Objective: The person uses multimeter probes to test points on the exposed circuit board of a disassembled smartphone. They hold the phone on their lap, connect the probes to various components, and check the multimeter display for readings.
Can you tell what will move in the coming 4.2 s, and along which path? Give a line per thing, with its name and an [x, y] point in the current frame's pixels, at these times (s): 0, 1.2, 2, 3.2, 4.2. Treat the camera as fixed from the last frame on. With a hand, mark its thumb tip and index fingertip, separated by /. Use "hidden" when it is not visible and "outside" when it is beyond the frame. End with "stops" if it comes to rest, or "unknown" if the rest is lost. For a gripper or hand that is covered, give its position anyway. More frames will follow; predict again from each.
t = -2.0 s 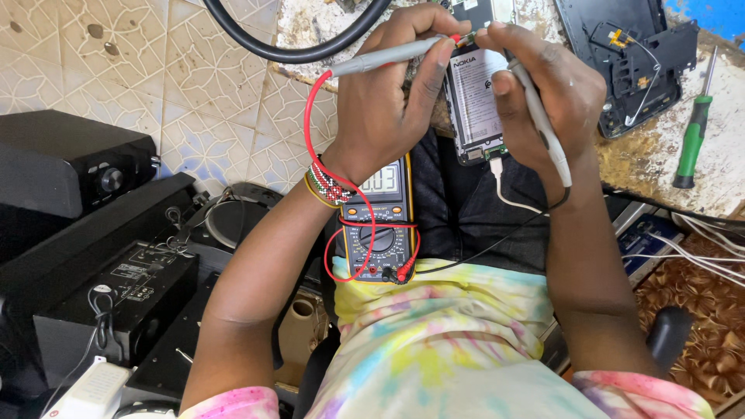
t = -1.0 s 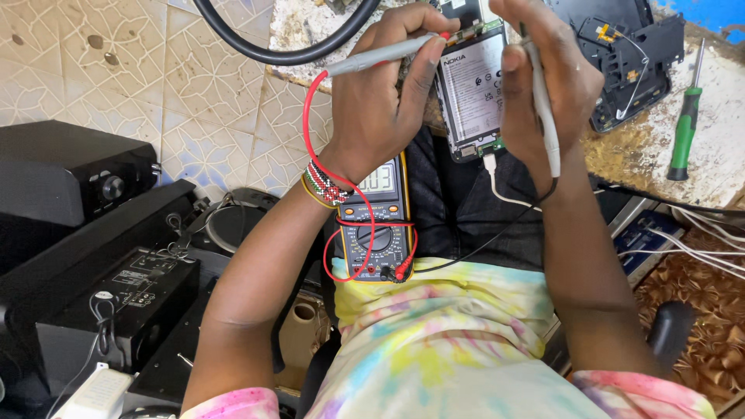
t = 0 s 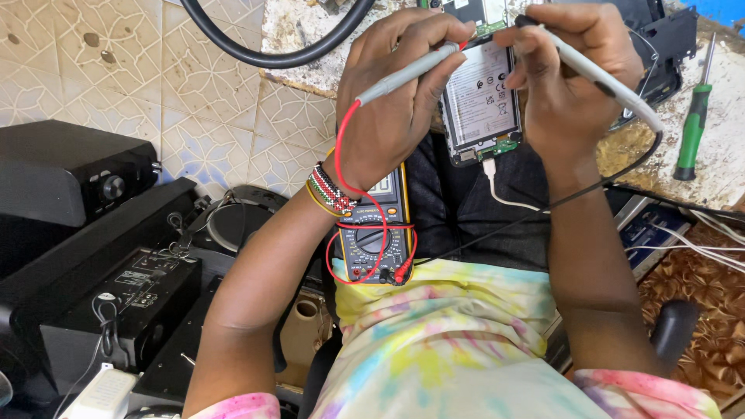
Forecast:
grey multimeter probe with black tip and lead: [596, 73] [609, 55] [608, 54] stops
right hand: [522, 31]/[536, 16] [551, 31]/[527, 27] [548, 32]/[524, 28] [539, 28]/[520, 26] [539, 27]/[519, 26]

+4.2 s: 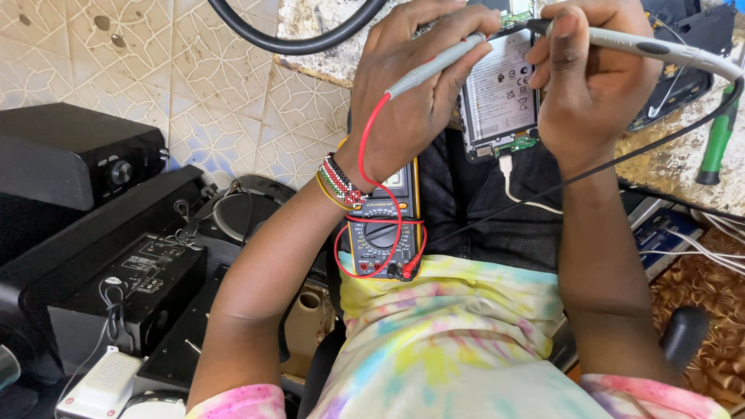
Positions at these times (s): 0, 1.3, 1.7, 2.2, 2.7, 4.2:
grey multimeter probe with red tip and lead: [438, 64] [439, 64] [439, 65] [436, 64] [422, 59] [419, 41]
grey multimeter probe with black tip and lead: [638, 45] [638, 45] [637, 46] [640, 49] [573, 98] [564, 126]
left hand: [487, 48]/[490, 20] [486, 47]/[493, 22] [487, 47]/[493, 22] [487, 46]/[492, 23] [477, 42]/[486, 12] [479, 30]/[489, 9]
right hand: [572, 18]/[549, 17] [570, 16]/[550, 18] [570, 18]/[552, 21] [578, 21]/[556, 19] [552, 55]/[536, 15] [511, 108]/[535, 61]

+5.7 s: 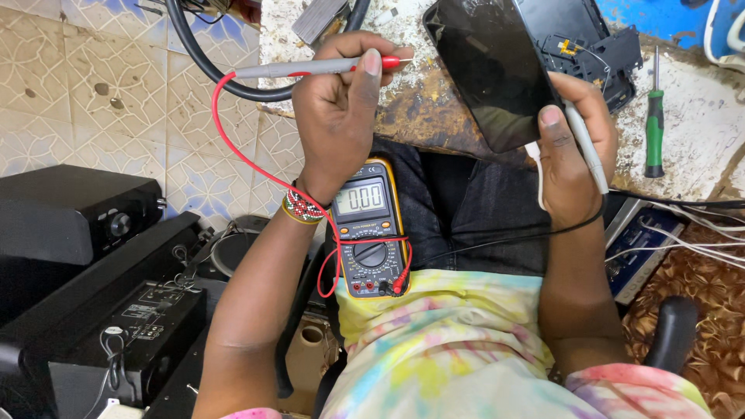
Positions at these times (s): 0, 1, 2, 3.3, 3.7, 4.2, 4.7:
grey multimeter probe with black tip and lead: [582, 140] [584, 140] [599, 137] [592, 141] stops
left hand: [371, 55]/[396, 63] [385, 58]/[402, 63] [367, 50]/[384, 32] stops

